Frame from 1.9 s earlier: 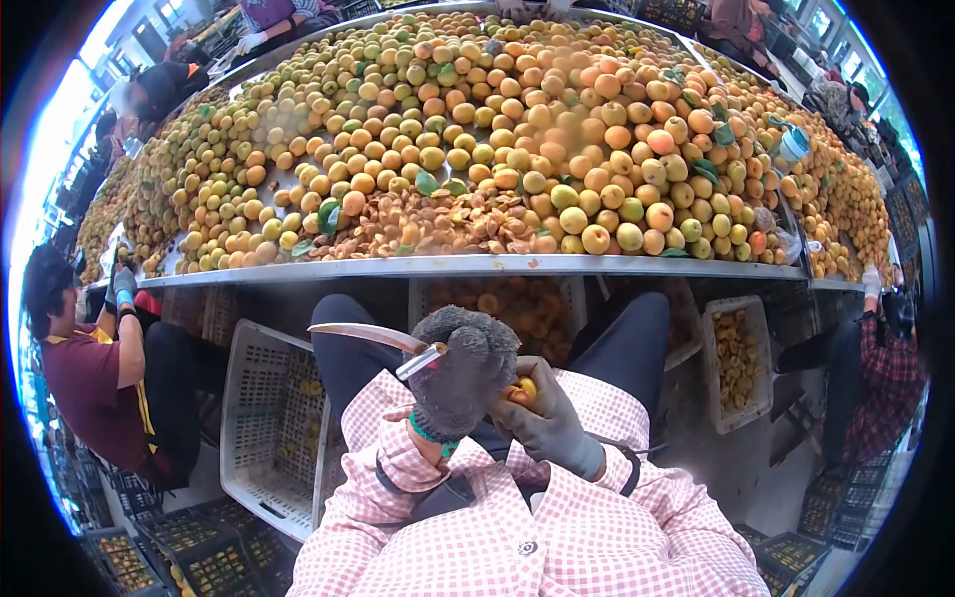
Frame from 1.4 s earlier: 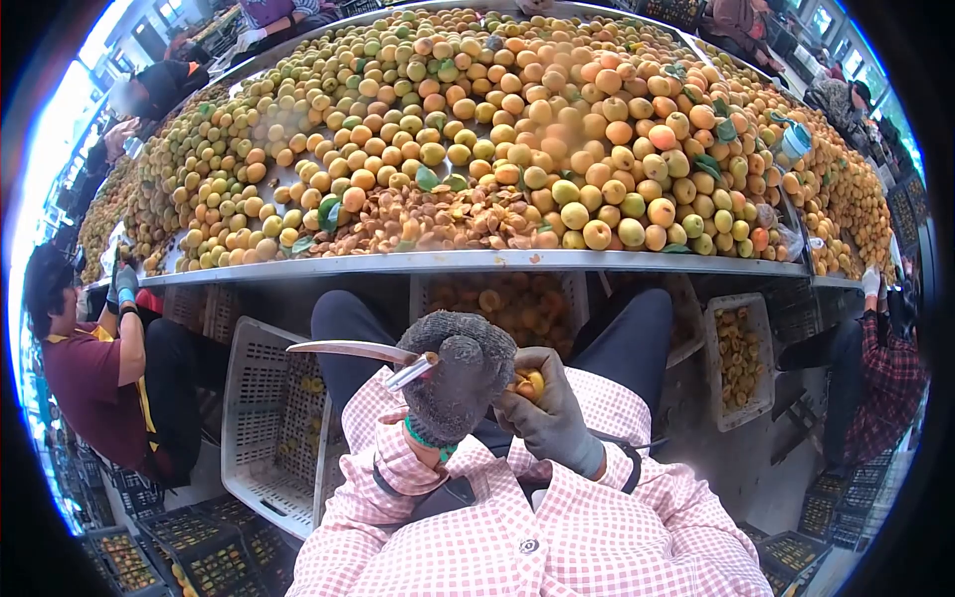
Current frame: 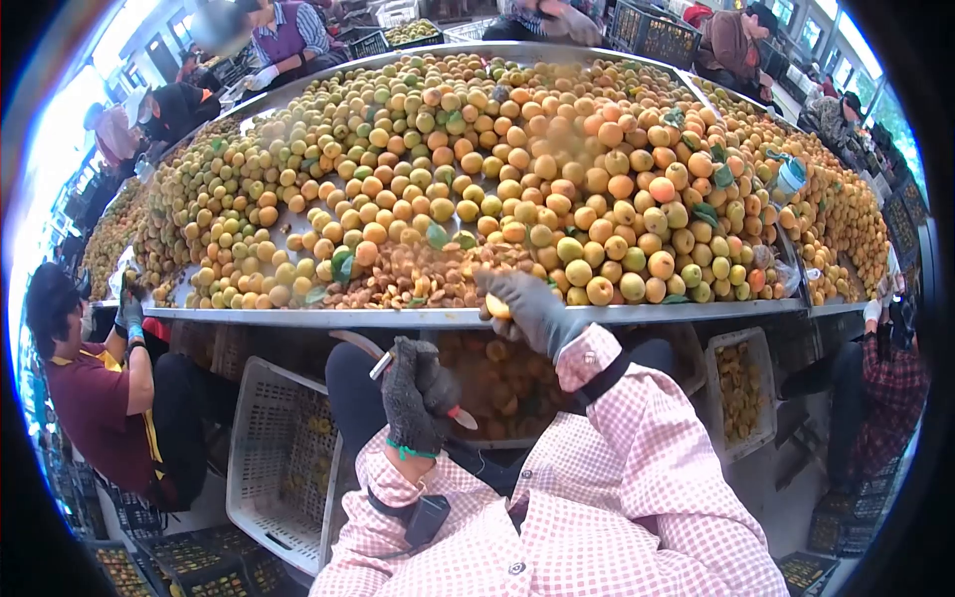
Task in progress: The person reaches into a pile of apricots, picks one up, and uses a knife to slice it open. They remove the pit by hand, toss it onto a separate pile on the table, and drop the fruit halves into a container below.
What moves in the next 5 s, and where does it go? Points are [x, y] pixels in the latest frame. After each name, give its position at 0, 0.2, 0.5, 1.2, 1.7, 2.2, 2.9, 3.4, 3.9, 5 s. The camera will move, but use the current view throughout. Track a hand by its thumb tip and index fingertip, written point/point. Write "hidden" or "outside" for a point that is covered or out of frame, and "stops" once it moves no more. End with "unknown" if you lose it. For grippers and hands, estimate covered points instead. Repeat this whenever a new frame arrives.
red-handled curved knife: [395, 366] [388, 369] [403, 358] [394, 353] [392, 352] [412, 344] [422, 340] [423, 340] [430, 338] [438, 342]
cut-open apricot: [498, 306] [498, 377] [521, 326] hidden hidden hidden hidden hidden hidden hidden
left hand: [400, 345]/[425, 357] [397, 349]/[416, 364] [408, 342]/[426, 355] [408, 343]/[423, 354] [413, 347]/[426, 353] [436, 339]/[447, 345] [446, 339]/[454, 344] [447, 340]/[456, 345] [453, 340]/[464, 346] [460, 344]/[470, 350]
right hand: [488, 283]/[486, 307] [485, 346]/[482, 359] [511, 297]/[507, 311] [496, 319]/[491, 302] [514, 231]/[500, 221] [488, 227]/[476, 216] [472, 233]/[448, 225] [472, 223]/[450, 217] [485, 247]/[465, 230] [514, 213]/[501, 196]

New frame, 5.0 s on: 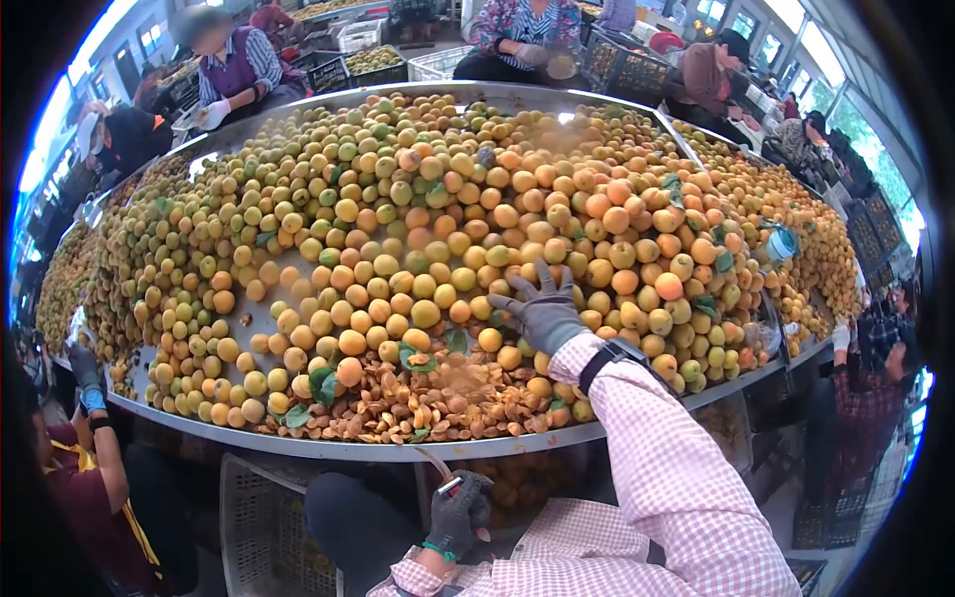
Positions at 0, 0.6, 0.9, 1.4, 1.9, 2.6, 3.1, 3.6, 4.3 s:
red-handled curved knife: [451, 479] [462, 483] [466, 480] [475, 480] [475, 480] [469, 480] [473, 482] [476, 480] [482, 482]
left hand: [475, 481]/[485, 484] [488, 485]/[496, 490] [493, 483]/[500, 487] [500, 486]/[505, 489] [500, 486]/[505, 490] [497, 486]/[500, 486] [504, 488]/[506, 488] stops
right hand: [514, 320]/[499, 299] [591, 381]/[585, 371] [541, 363]/[523, 349] [548, 375]/[516, 368] [539, 377]/[506, 370] [523, 321]/[519, 293] [527, 324]/[526, 298] [513, 355]/[497, 334] [549, 380]/[536, 348]

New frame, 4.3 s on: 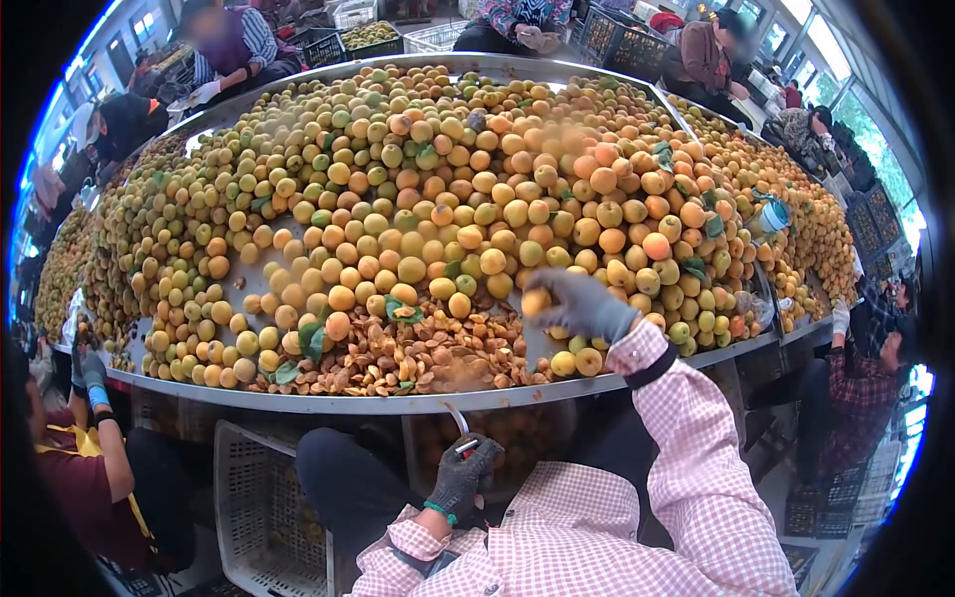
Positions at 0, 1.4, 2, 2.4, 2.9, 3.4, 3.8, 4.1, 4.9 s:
red-handled curved knife: [467, 439] [456, 438] [340, 319] [339, 346] stops
handful of apricot pits: hidden hidden [434, 355] [434, 355] [445, 334] [458, 299] [739, 355] [721, 380] hidden
left hand: [490, 443]/[496, 447] [481, 445]/[484, 445] [347, 329]/[330, 317] [406, 370]/[379, 328] [437, 322]/[432, 309] [460, 287]/[453, 266] [746, 332]/[737, 324] [738, 367]/[727, 360] [708, 361]/[705, 344]
right hand: [533, 332]/[521, 299] [481, 267]/[470, 247] [489, 403]/[510, 329] [465, 399]/[480, 322] [433, 364]/[448, 302] [445, 329]/[465, 263] [736, 372]/[749, 328] [710, 390]/[717, 368] [609, 450]/[615, 449]

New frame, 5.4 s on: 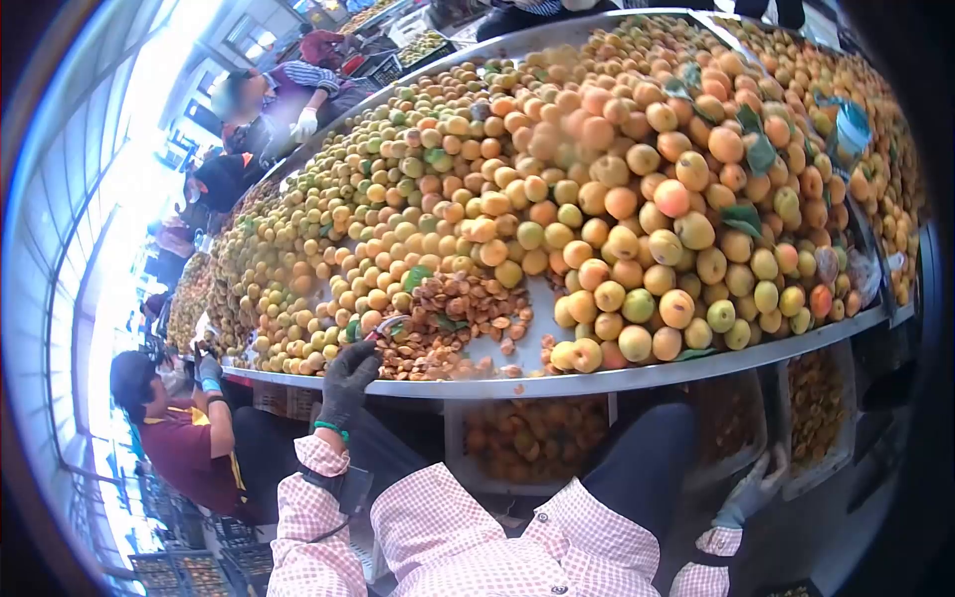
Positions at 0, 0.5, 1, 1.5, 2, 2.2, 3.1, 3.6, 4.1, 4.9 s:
red-handled curved knife: [373, 336] [374, 336] [367, 338] [334, 318] stops
handful of apricot pits: hidden hidden hidden hidden [407, 328] [407, 328] [437, 305] [439, 290] [761, 457] hidden
left hand: [369, 355]/[370, 341] [348, 340]/[344, 335] [357, 346]/[347, 333] [328, 332]/[321, 329] [364, 332]/[359, 307] [385, 325]/[381, 295] [426, 310]/[432, 301] [424, 257]/[440, 248] [758, 412]/[753, 406] [447, 377]/[420, 337]
right hand: [757, 461]/[768, 453] [477, 332]/[476, 298] [402, 337]/[398, 330] [414, 265]/[427, 240] [431, 297]/[440, 252] [461, 335]/[462, 271] [436, 348]/[460, 295] [430, 318]/[450, 255] [736, 484]/[770, 425] [766, 435]/[774, 423]

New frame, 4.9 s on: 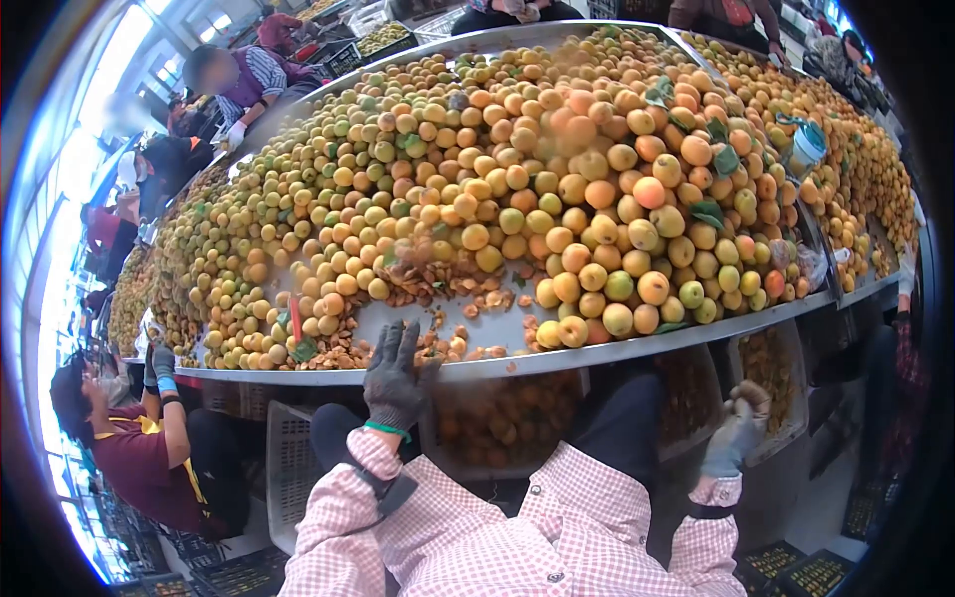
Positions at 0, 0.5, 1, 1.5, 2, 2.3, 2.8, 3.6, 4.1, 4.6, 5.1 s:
handful of apricot pits: hidden hidden hidden hidden hidden hidden hidden [404, 340] [404, 340] [404, 340] [437, 324]
yellow-orange apricot: hidden hidden hidden hidden hidden hidden hidden hidden hidden [371, 300] [396, 307]
left hand: [438, 360]/[411, 318] [420, 255]/[409, 223] [378, 322]/[385, 299] [344, 312]/[343, 287] [335, 263]/[325, 245] [300, 346]/[301, 333] [324, 352]/[322, 335] [341, 309]/[332, 276] [361, 331]/[363, 299] [347, 313]/[351, 297] [395, 330]/[390, 319]
right hand: [735, 397]/[742, 386] [421, 281]/[414, 235] [489, 314]/[479, 283] [424, 244]/[425, 216] [398, 260]/[393, 252] [352, 311]/[341, 308] [336, 336]/[331, 328] [390, 272]/[390, 259] [400, 299]/[402, 292] [383, 283]/[397, 280] [470, 352]/[471, 283]

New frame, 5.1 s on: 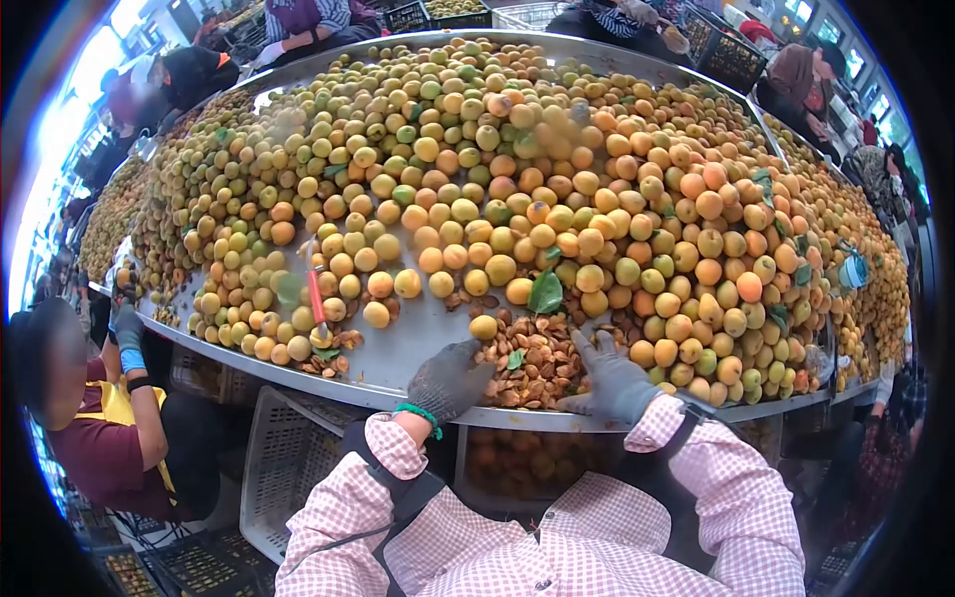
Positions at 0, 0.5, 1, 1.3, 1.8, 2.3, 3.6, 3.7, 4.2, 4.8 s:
handful of apricot pits: [531, 363] [548, 338] [701, 361] [776, 442] hidden hidden hidden hidden hidden hidden
yellow-orange apricot: hidden hidden hidden hidden hidden hidden [476, 328] [475, 331] [465, 301] hidden
left hand: [494, 366]/[477, 346] [535, 331]/[531, 312] [723, 339]/[713, 321] [786, 419]/[780, 411] [743, 438]/[733, 431] [582, 345]/[602, 322] [480, 330]/[484, 307] [477, 338]/[474, 313] [478, 314]/[460, 285] [474, 305]/[475, 274]
right hand: [568, 402]/[581, 328] [529, 370]/[549, 310] [676, 386]/[702, 321] [759, 460]/[783, 417] [710, 453]/[708, 448] [765, 438]/[763, 427] [531, 300]/[519, 283] [531, 291]/[520, 271] [626, 183]/[628, 173] [562, 264]/[555, 257]

